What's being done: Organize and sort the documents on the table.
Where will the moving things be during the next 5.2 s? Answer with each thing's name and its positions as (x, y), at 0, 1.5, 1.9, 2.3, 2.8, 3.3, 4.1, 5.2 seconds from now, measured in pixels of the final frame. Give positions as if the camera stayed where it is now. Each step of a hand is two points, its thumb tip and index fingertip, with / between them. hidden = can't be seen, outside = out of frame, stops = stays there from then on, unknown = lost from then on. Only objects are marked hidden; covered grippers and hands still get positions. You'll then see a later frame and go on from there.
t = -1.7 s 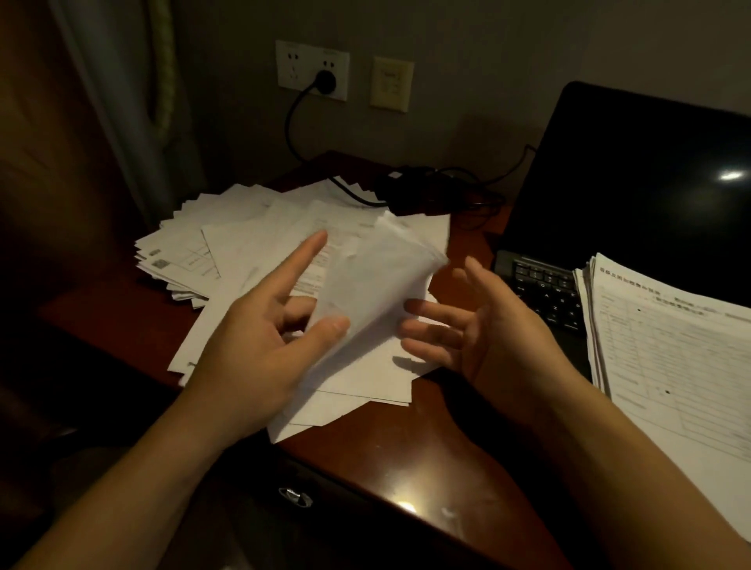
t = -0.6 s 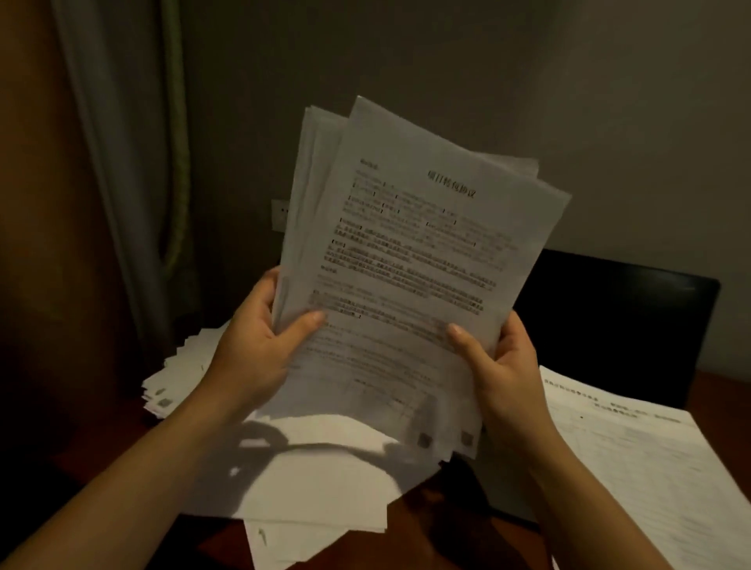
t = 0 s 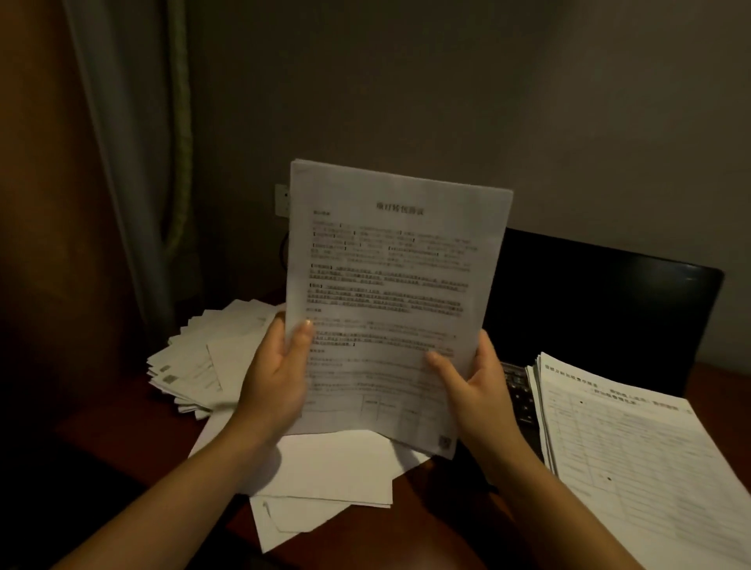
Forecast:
stack of printed contract pages: (390, 306) (625, 491) (625, 463) stops
stack of blank sheets, forms and contracts: (323, 458) (323, 458) (323, 458) (323, 458) (361, 431) (388, 422) (388, 389) (387, 395)
left hand: (309, 321)/(322, 312) (580, 459)/(565, 429) (500, 434)/(481, 390) (329, 417)/(304, 371) (311, 391)/(309, 363) (300, 354)/(272, 319) (245, 323)/(243, 319) (320, 346)/(328, 352)
right hand: (427, 355)/(441, 328) (732, 501)/(726, 475) (568, 427)/(564, 402) (389, 400)/(392, 388) (415, 411)/(432, 349) (442, 405)/(456, 350) (455, 392)/(470, 349) (446, 394)/(480, 336)

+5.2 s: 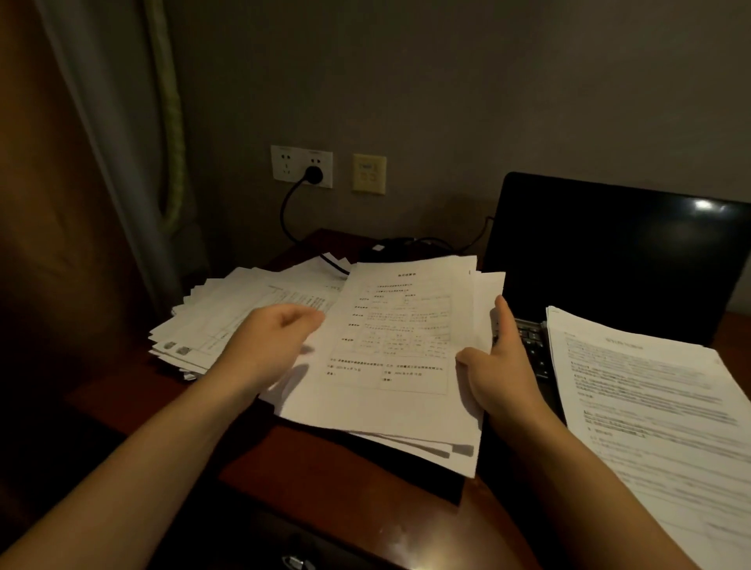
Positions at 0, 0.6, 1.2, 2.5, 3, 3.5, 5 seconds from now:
stack of blank sheets, forms and contracts: (393, 353) (405, 370) (407, 376) (425, 358) (428, 355) (448, 350) (409, 355)
left hand: (322, 307)/(332, 313) (331, 311)/(338, 284) (312, 319)/(282, 302) (248, 252)/(249, 248) unknown
right hand: (458, 351)/(493, 290) (461, 359)/(483, 297) (476, 351)/(505, 286) (488, 347)/(516, 287) (488, 342)/(523, 283) (515, 331)/(547, 279) (470, 333)/(474, 305)

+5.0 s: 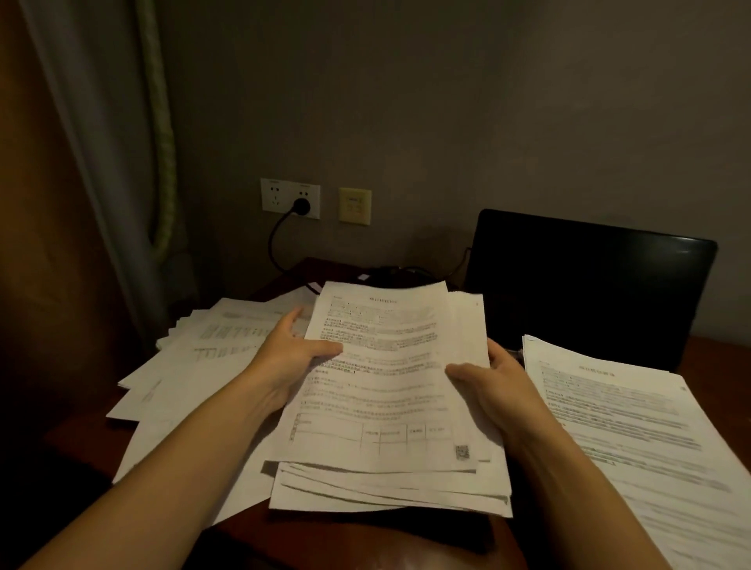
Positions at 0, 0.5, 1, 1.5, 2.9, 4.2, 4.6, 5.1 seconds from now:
stack of blank sheets, forms and contracts: (387, 388) (380, 246) (360, 288) (476, 350) (617, 433) stops
bundle of printed contract pages: hidden hidden hidden hidden (271, 398) (267, 425) (267, 338) (268, 287)
left hand: (344, 348)/(308, 304) (297, 268)/(289, 243) (278, 284)/(283, 280) (405, 315)/(418, 312) (499, 412)/(480, 369) (291, 343)/(289, 341) (206, 274)/(212, 288) (210, 308)/(218, 305)
right hand: (447, 364)/(451, 337) (439, 279)/(456, 254) (396, 300)/(406, 277) (536, 360)/(535, 335) (572, 427)/(569, 396) (340, 413)/(337, 378) (361, 373)/(355, 354) (360, 368)/(349, 357)

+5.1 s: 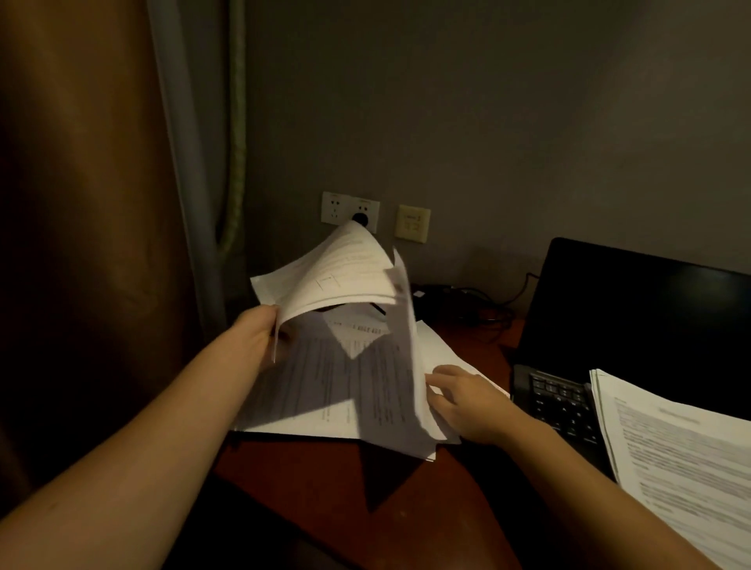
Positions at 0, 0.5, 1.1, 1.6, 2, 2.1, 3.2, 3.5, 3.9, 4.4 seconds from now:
bundle of printed contract pages: (346, 300) (387, 301) (392, 416) (404, 381) (445, 284) (452, 264) (533, 355) (737, 469) outside (631, 477)
left hand: (286, 314)/(295, 312) (324, 262)/(336, 267) (372, 350)/(368, 348) (386, 323)/(394, 320) (367, 257)/(375, 264) (349, 240)/(366, 246) (428, 320)/(447, 326) (575, 390)/(585, 403) (670, 462)/(645, 463) (628, 460)/(588, 425)
right hand: (427, 386)/(413, 374) (462, 348)/(445, 346) (465, 388)/(470, 372) (464, 375)/(477, 360) (496, 289)/(487, 299) (503, 277)/(488, 283) (576, 343)/(565, 339) (732, 438)/(717, 432) outside outside

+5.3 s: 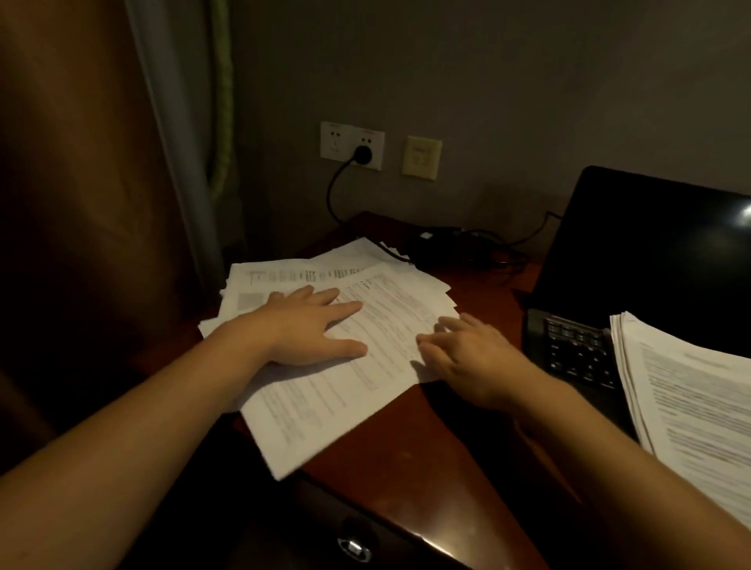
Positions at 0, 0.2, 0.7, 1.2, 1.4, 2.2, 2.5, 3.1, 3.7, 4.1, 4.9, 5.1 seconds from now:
loose pile of printed sheets: (334, 347) (345, 360) (379, 349) (426, 362) (429, 355) (433, 359) (447, 364) (453, 362) (423, 353) (443, 349) (443, 351) (461, 349)
left hand: (365, 344)/(363, 301) (352, 339)/(356, 309) (358, 330)/(334, 302) (412, 414)/(410, 350) (428, 432)/(425, 352) (415, 374)/(414, 356) (430, 396)/(424, 330) (394, 375)/(411, 347) (393, 376)/(424, 356) (428, 432)/(427, 362) (391, 363)/(380, 369) (422, 413)/(415, 327)
right hand: (419, 343)/(412, 337) (430, 352)/(432, 341) (455, 379)/(466, 328) (448, 386)/(467, 323) (441, 388)/(461, 324) (439, 388)/(463, 321) (440, 380)/(466, 312) (457, 371)/(485, 313) (494, 333)/(495, 315) (444, 392)/(463, 337) (457, 369)/(483, 314) (471, 360)/(501, 299)

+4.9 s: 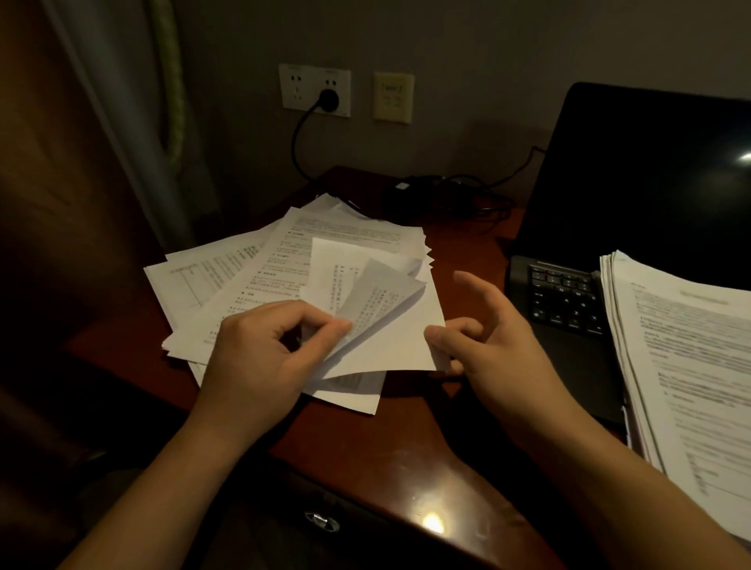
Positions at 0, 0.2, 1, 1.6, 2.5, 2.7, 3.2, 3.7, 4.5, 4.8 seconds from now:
loose pile of printed sheets: (329, 300) (327, 293) (311, 300) (327, 300) (320, 297) (319, 294) (327, 293) stops
left hand: (344, 325)/(337, 332) (381, 376)/(369, 282) (311, 317)/(276, 231) (358, 353)/(367, 322) (296, 324)/(267, 232) (304, 353)/(267, 237) (317, 330)/(339, 305) (374, 387)/(376, 329) (362, 358)/(370, 334) (339, 341)/(347, 336)
right hand: (424, 326)/(454, 263) (439, 314)/(471, 244) (373, 354)/(416, 257) (414, 319)/(454, 259) (417, 317)/(430, 278) (388, 339)/(420, 275) (435, 304)/(486, 236) (405, 321)/(454, 252) (419, 317)/(461, 259) (424, 323)/(458, 260)

